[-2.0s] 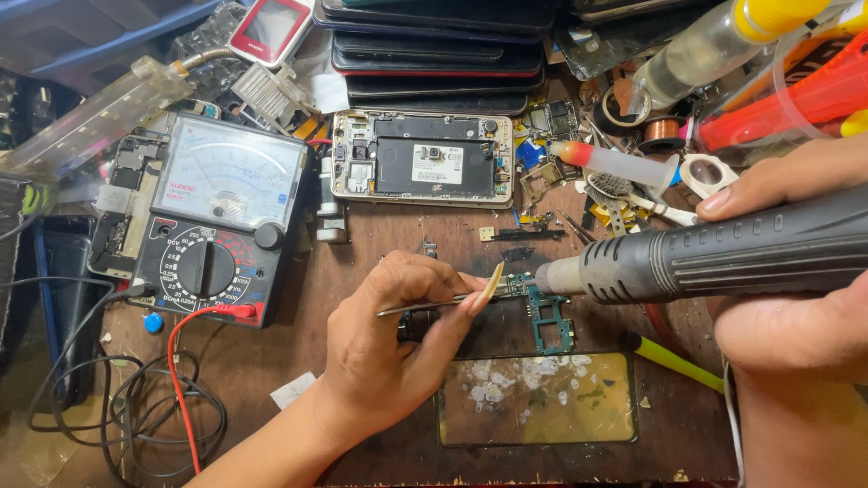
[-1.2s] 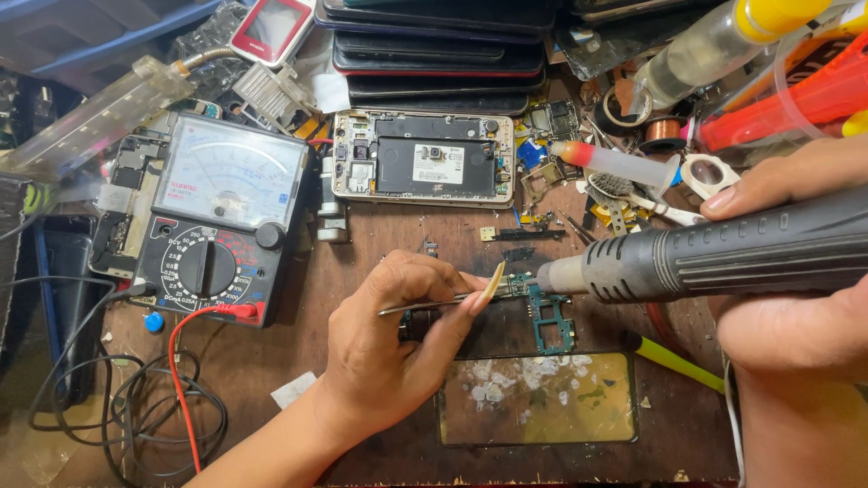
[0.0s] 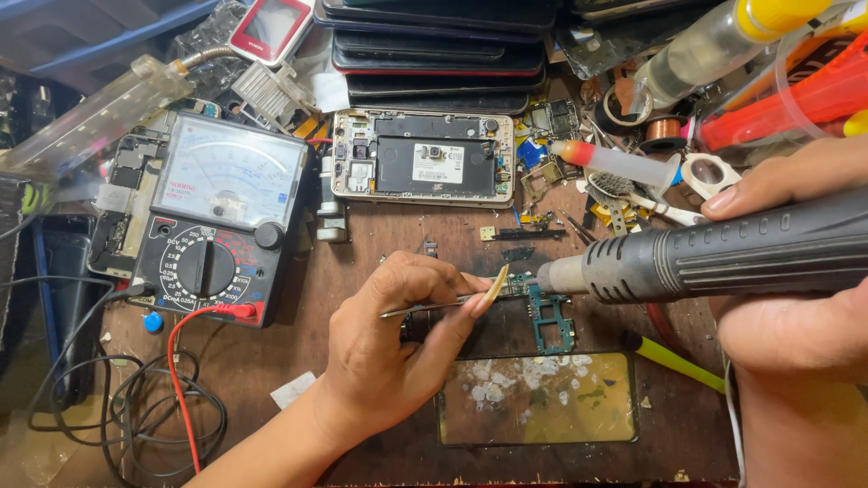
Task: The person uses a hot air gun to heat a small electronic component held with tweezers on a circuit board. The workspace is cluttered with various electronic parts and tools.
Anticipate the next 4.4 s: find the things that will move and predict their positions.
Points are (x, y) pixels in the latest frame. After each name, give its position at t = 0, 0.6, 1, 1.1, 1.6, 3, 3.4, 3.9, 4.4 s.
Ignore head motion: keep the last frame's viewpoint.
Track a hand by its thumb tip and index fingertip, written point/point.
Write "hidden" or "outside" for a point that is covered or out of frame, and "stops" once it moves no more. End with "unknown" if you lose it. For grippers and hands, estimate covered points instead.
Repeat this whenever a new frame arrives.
right hand: outside/(742, 214) outside/(733, 215) outside/(723, 220) outside/(724, 221) (864, 277)/(726, 226) outside/(714, 221) outside/(713, 217) outside/(710, 223) outside/(709, 221)

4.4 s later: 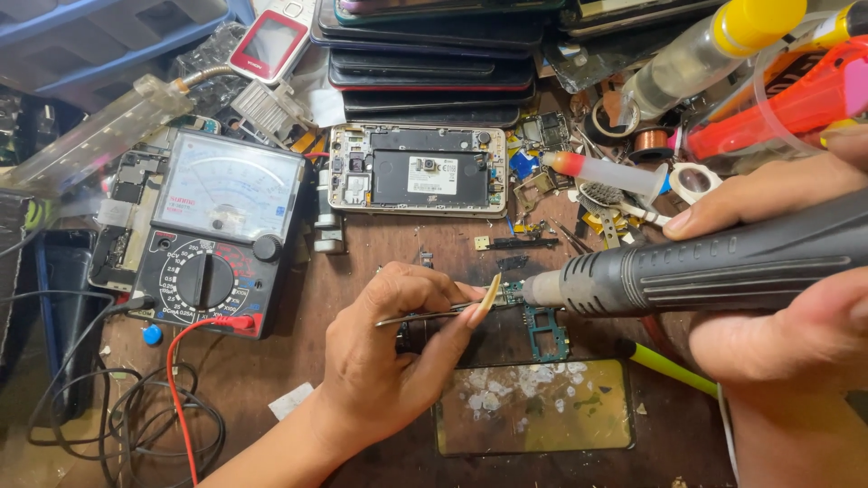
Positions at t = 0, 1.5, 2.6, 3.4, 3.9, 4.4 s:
right hand: outside/(694, 229) outside/(696, 231) (864, 288)/(697, 234) (864, 285)/(699, 231) (866, 286)/(703, 235) outside/(697, 236)

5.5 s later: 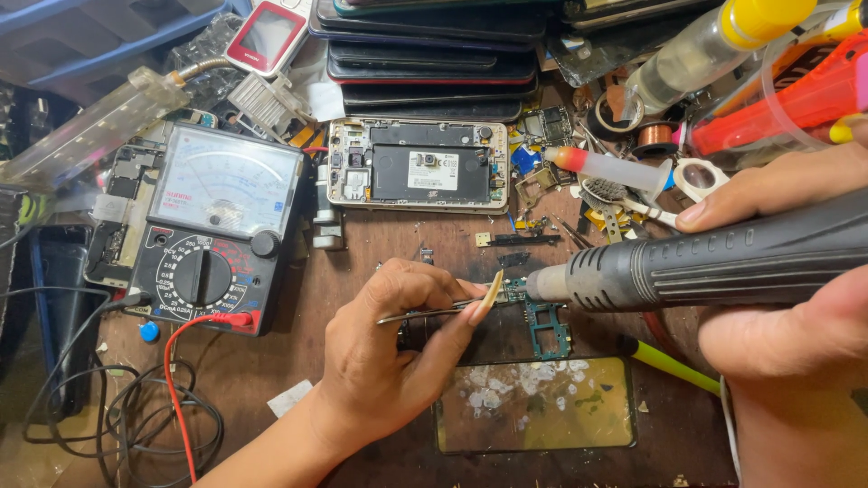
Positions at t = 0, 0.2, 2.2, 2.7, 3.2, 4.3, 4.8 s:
right hand: outside/(705, 226) outside/(704, 227) (741, 300)/(717, 216) (720, 349)/(723, 220) (739, 322)/(719, 215) (822, 262)/(711, 229) (847, 288)/(710, 234)

